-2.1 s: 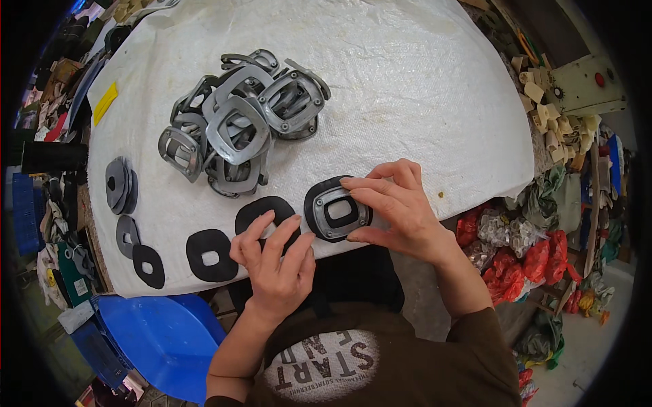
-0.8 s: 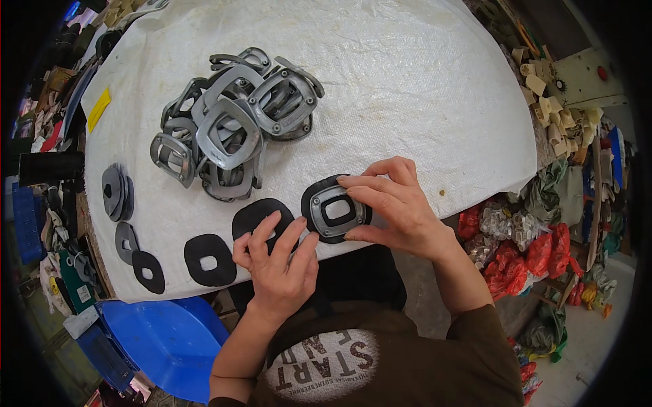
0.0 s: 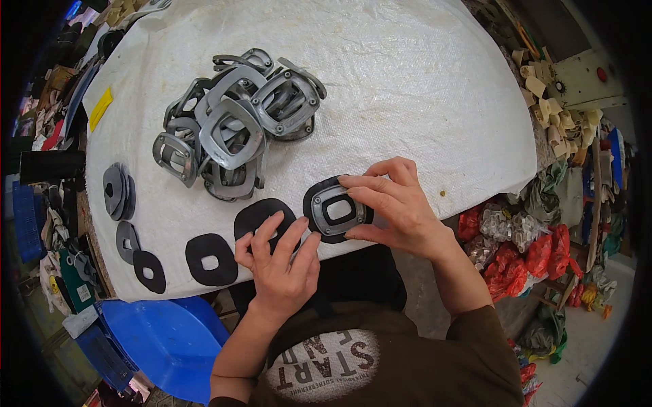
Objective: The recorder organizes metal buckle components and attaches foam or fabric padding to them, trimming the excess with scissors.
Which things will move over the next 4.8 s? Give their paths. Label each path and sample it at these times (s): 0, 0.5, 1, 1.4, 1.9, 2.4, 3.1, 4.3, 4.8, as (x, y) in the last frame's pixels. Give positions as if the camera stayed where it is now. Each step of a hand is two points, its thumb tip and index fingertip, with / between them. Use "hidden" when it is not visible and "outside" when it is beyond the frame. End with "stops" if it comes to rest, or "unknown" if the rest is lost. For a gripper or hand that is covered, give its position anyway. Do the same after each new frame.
metal buckle with black fabric padding: (336, 210) (337, 209) (339, 210) (327, 256) (312, 268) (316, 277) (330, 289) (327, 279) (327, 276)
left hand: (304, 251)/(313, 237) (305, 252)/(314, 237) (309, 271)/(310, 250) (306, 269)/(307, 235) (290, 270)/(298, 253) (297, 277)/(306, 257) (308, 289)/(319, 276) (309, 281)/(318, 268) (309, 282)/(313, 265)
right hand: (356, 233)/(352, 192) (357, 234)/(348, 194) (359, 235)/(355, 201) (346, 285)/(354, 256) (347, 268)/(344, 218) (341, 269)/(323, 223) (366, 261)/(319, 233) (371, 235)/(323, 227) (343, 275)/(349, 236)

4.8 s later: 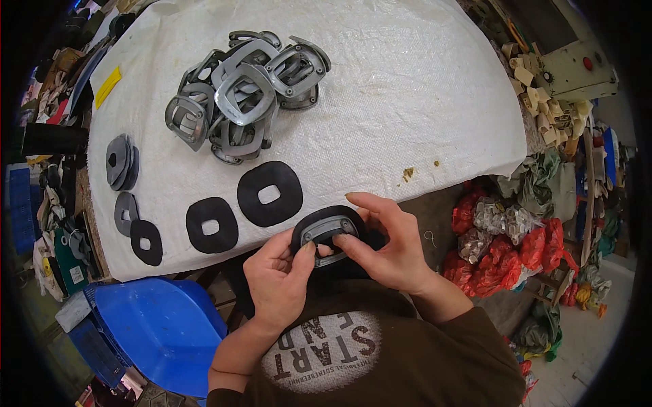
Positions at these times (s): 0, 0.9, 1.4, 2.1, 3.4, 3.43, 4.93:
metal buckle with black fabric padding: (328, 237) (336, 237) (344, 239) (345, 238) (346, 236) (347, 236) (341, 232)
left hand: (310, 243)/(315, 227) (317, 244)/(323, 232) (327, 246)/(334, 232) (330, 242)/(336, 231) (330, 242)/(337, 233) (330, 242)/(337, 233) (321, 242)/(328, 232)
right hand: (343, 238)/(350, 197) (347, 237)/(353, 199) (345, 228)/(352, 206) (348, 236)/(350, 202) (354, 226)/(358, 193) stops

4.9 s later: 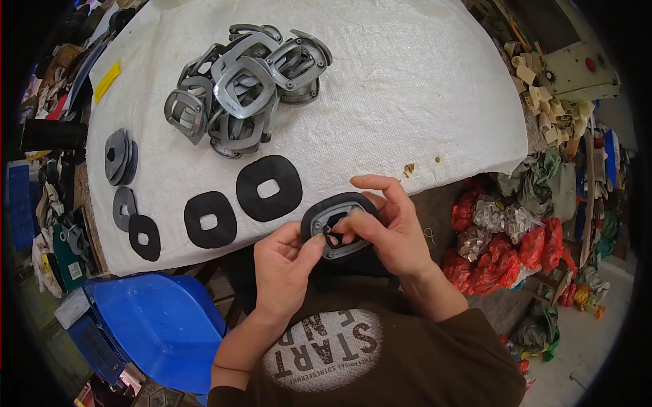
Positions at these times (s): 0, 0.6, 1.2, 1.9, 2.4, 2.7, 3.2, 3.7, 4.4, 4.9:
metal buckle with black fabric padding: (340, 226) (333, 221) (337, 205) (361, 162) (330, 165) (314, 193) (290, 231) (291, 222) (291, 217) (279, 216)
scissors with yellow and green handles: hidden hidden hidden (515, 28) (516, 64) (413, 219) (352, 269) (354, 253) (367, 246) (404, 188)
left hand: (320, 236)/(327, 226) (313, 231)/(319, 220) (315, 212)/(317, 207) (343, 178)/(344, 174) (307, 176)/(314, 173) (295, 212)/(304, 201) (275, 253)/(278, 231) (276, 240)/(279, 216) (269, 226)/(281, 213) (255, 223)/(263, 208)
right hand: (352, 218)/(352, 181) (360, 216)/(345, 168) (490, 105)/(491, 95) (521, 34)/(521, 26) (500, 77)/(506, 26) (431, 259)/(415, 197) (381, 294)/(367, 239) (379, 284)/(368, 232) (389, 277)/(376, 224) (414, 213)/(411, 167)

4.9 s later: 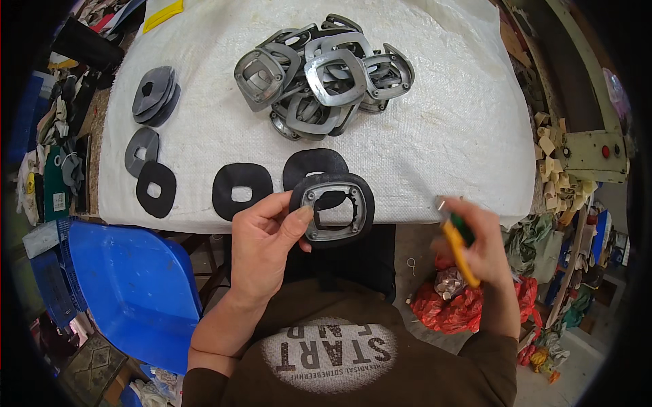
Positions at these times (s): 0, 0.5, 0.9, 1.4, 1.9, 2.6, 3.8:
metal buckle with black fabric padding: (332, 210) (344, 211) (349, 217) (354, 223) (347, 217) (365, 217) (358, 237)
scissors with yellow and green handles: (446, 216) (422, 249) (420, 246) (417, 249) (445, 235) (510, 168) (510, 168)
left hand: (308, 209)/(314, 197) (325, 214)/(327, 199) (334, 226)/(335, 209) (340, 230)/(340, 213) (329, 218)/(332, 205) (342, 213)/(348, 201) (345, 220)/(357, 199)
right hand: (438, 239)/(446, 199) (437, 269)/(435, 227) (436, 270)/(432, 229) (436, 272)/(427, 235) (448, 256)/(447, 218) (429, 202)/(410, 169) (394, 229)/(388, 189)

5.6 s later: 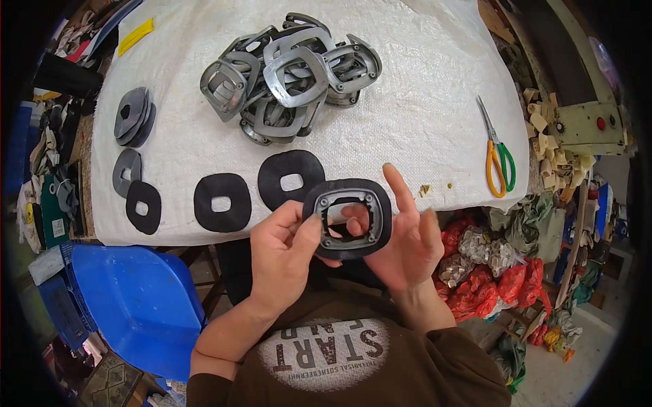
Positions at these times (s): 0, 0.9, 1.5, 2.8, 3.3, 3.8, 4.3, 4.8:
metal buckle with black fabric padding: (347, 219) (349, 216) (342, 212) (344, 210) (339, 212) (332, 217) (343, 219) (353, 223)
left hand: (317, 216)/(330, 224) (322, 220)/(329, 222) (340, 237)/(335, 214) (331, 234)/(333, 210) (327, 223)/(331, 216) (319, 217)/(326, 210) (324, 221)/(332, 205) (330, 227)/(337, 205)
right hand: (433, 201)/(379, 168) (349, 245)/(373, 174) (354, 235)/(377, 177) (362, 225)/(375, 183) (363, 215)/(374, 178) (361, 220)/(373, 181) (347, 225)/(365, 175) (342, 220)/(361, 182)

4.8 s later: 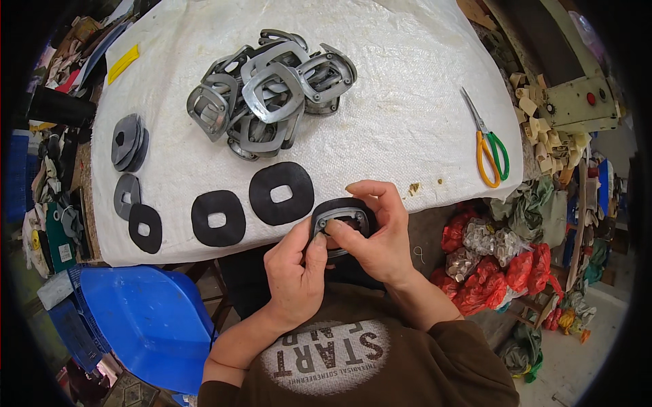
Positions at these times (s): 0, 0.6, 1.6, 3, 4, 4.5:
metal buckle with black fabric padding: (343, 227) (346, 225) (347, 230) (343, 222) (332, 218) (331, 219)
left hand: (320, 233)/(327, 210) (322, 227)/(332, 215) (314, 223)/(331, 218) (310, 220)/(322, 204) (302, 216)/(317, 208) (303, 219)/(311, 211)
right hand: (332, 225)/(349, 186) (338, 219)/(351, 180) (345, 217)/(355, 177) (368, 238)/(356, 198) (403, 197)/(355, 166) (347, 228)/(359, 182)

